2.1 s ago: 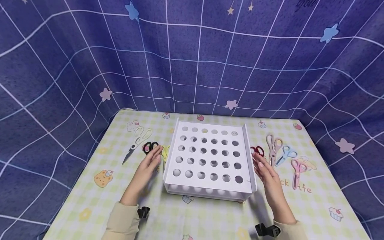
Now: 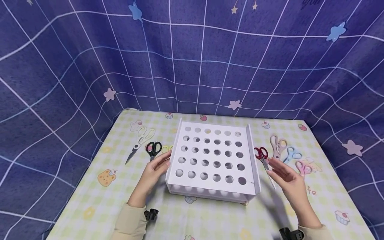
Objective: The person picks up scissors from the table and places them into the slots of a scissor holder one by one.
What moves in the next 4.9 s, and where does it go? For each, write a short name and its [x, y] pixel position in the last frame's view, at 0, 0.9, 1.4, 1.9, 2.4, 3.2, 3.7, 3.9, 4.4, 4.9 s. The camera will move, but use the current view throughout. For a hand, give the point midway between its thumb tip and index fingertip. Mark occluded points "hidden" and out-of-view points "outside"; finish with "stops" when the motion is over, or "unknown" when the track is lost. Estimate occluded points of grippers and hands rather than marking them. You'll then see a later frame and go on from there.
right hand: [266, 165] [295, 167] [300, 165] [303, 163] [301, 161] [307, 159] [305, 162] [307, 163] [307, 165] [306, 167]

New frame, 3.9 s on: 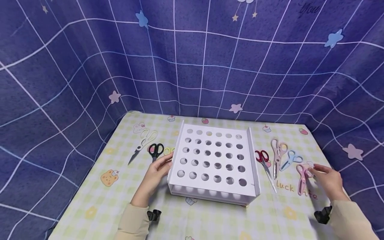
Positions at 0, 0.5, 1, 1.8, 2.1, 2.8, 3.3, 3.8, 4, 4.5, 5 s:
small pink scissors: [302, 178] [302, 178] [303, 177] [303, 177] [302, 177] [301, 177] [299, 172] [296, 162] [294, 156] [285, 147] [268, 143]
right hand: [308, 166] [308, 168] [306, 171] [305, 172] [306, 171] [308, 171] [307, 167] [306, 159] [305, 154] [298, 143] [280, 136]

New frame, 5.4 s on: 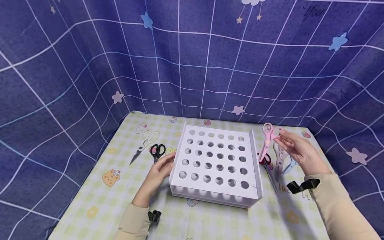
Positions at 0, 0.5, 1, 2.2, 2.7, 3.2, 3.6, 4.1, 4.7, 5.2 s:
small pink scissors: [267, 141] [262, 139] [253, 136] [235, 127] [226, 120] [221, 118] [216, 122] [214, 125] [212, 128] [211, 130]
right hand: [277, 133] [273, 130] [265, 127] [245, 119] [235, 112] [228, 110] [224, 114] [220, 118] [217, 124] [215, 127]

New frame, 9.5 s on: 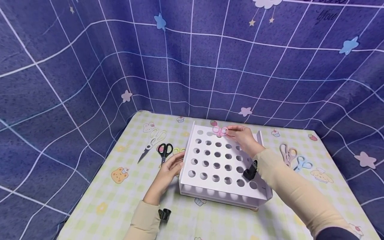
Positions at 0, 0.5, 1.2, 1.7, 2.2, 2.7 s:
right hand: [222, 130] [229, 128] [247, 123] [259, 125] [270, 128] [281, 133]

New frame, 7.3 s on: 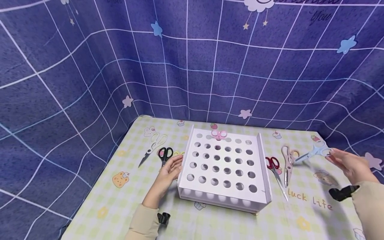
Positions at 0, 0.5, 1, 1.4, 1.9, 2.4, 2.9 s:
small light blue scissors: [313, 153] [305, 145] [296, 137] [289, 130] [277, 129] [265, 130] [256, 135]

